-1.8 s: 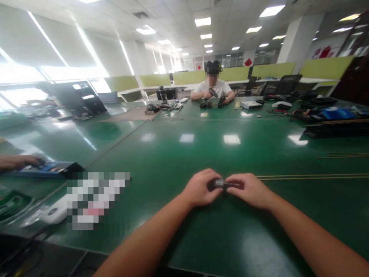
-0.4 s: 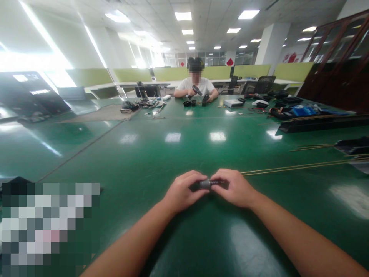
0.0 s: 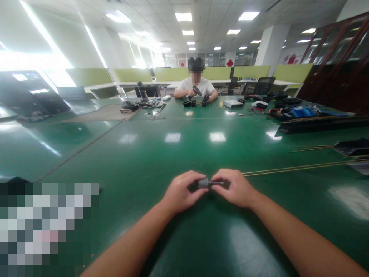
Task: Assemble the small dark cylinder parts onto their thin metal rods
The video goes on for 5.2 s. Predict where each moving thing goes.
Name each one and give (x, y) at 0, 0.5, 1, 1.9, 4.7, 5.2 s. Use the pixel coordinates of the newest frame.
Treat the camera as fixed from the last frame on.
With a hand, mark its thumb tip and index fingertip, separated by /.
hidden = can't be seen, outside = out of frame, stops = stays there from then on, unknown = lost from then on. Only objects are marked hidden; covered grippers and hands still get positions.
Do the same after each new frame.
small dark cylinder part with shaft: (204, 183) (203, 182) (201, 180) (199, 177) hidden hidden
left hand: (206, 190)/(207, 180) (205, 188)/(205, 179) (203, 186)/(203, 176) (200, 183)/(201, 174) unknown
right hand: (214, 188)/(212, 185) (214, 186)/(213, 183) (216, 184)/(215, 181) (218, 181)/(218, 179) (213, 201)/(211, 195) (214, 201)/(211, 195)

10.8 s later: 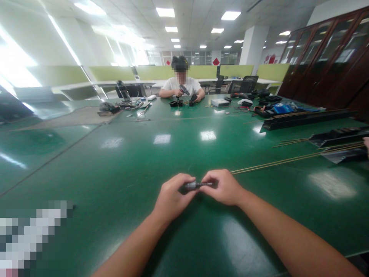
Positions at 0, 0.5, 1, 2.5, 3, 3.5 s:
small dark cylinder part with shaft: (192, 185) (189, 185) (187, 183) (170, 175) (130, 208) outside
left hand: (196, 189)/(195, 182) (193, 188)/(192, 181) (192, 187)/(189, 180) (177, 178)/(172, 168) unknown
right hand: (202, 189)/(203, 187) (202, 188)/(203, 186) (204, 186)/(204, 184) (208, 183)/(209, 182) (206, 186)/(208, 184) (203, 193)/(205, 191)

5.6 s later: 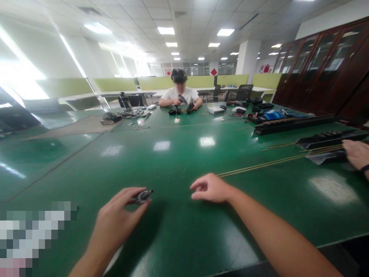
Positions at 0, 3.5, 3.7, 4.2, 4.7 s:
small dark cylinder part with shaft: (142, 197) (186, 191) (186, 191) stops
left hand: (149, 201)/(145, 192) (124, 202)/(123, 190) (180, 202)/(182, 178) (190, 199)/(192, 191) (190, 199)/(192, 191)
right hand: (192, 200)/(190, 190) (195, 190)/(194, 192) (195, 190)/(193, 192) (193, 201)/(195, 198) (193, 197)/(192, 197)

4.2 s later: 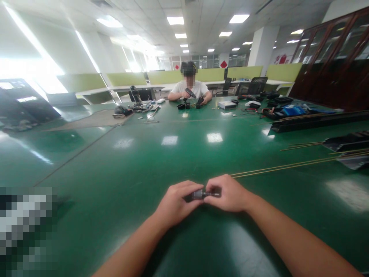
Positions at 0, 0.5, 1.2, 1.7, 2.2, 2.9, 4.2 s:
small dark cylinder part with shaft: (198, 195) (198, 193) (197, 192) (196, 191) (194, 189) (192, 187) hidden
left hand: (202, 199)/(205, 190) (203, 198)/(205, 189) (201, 197)/(203, 187) (199, 196)/(202, 187) (198, 194)/(200, 184) (196, 193)/(197, 183) unknown
right hand: (206, 200)/(208, 198) (206, 197)/(205, 196) (207, 196)/(206, 193) (207, 195)/(207, 192) (208, 193)/(208, 190) (210, 191)/(210, 188) (211, 189)/(211, 186)

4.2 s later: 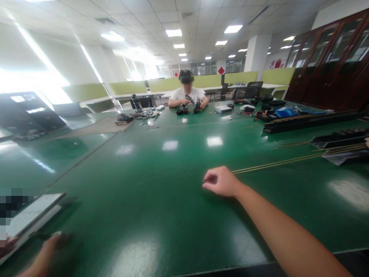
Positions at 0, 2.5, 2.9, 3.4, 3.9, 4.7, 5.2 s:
small dark cylinder part with shaft: hidden (143, 179) (193, 185) (195, 184) stops
right hand: (204, 186)/(205, 184) (202, 190)/(203, 188) (210, 175)/(204, 171) (209, 182)/(202, 177) stops

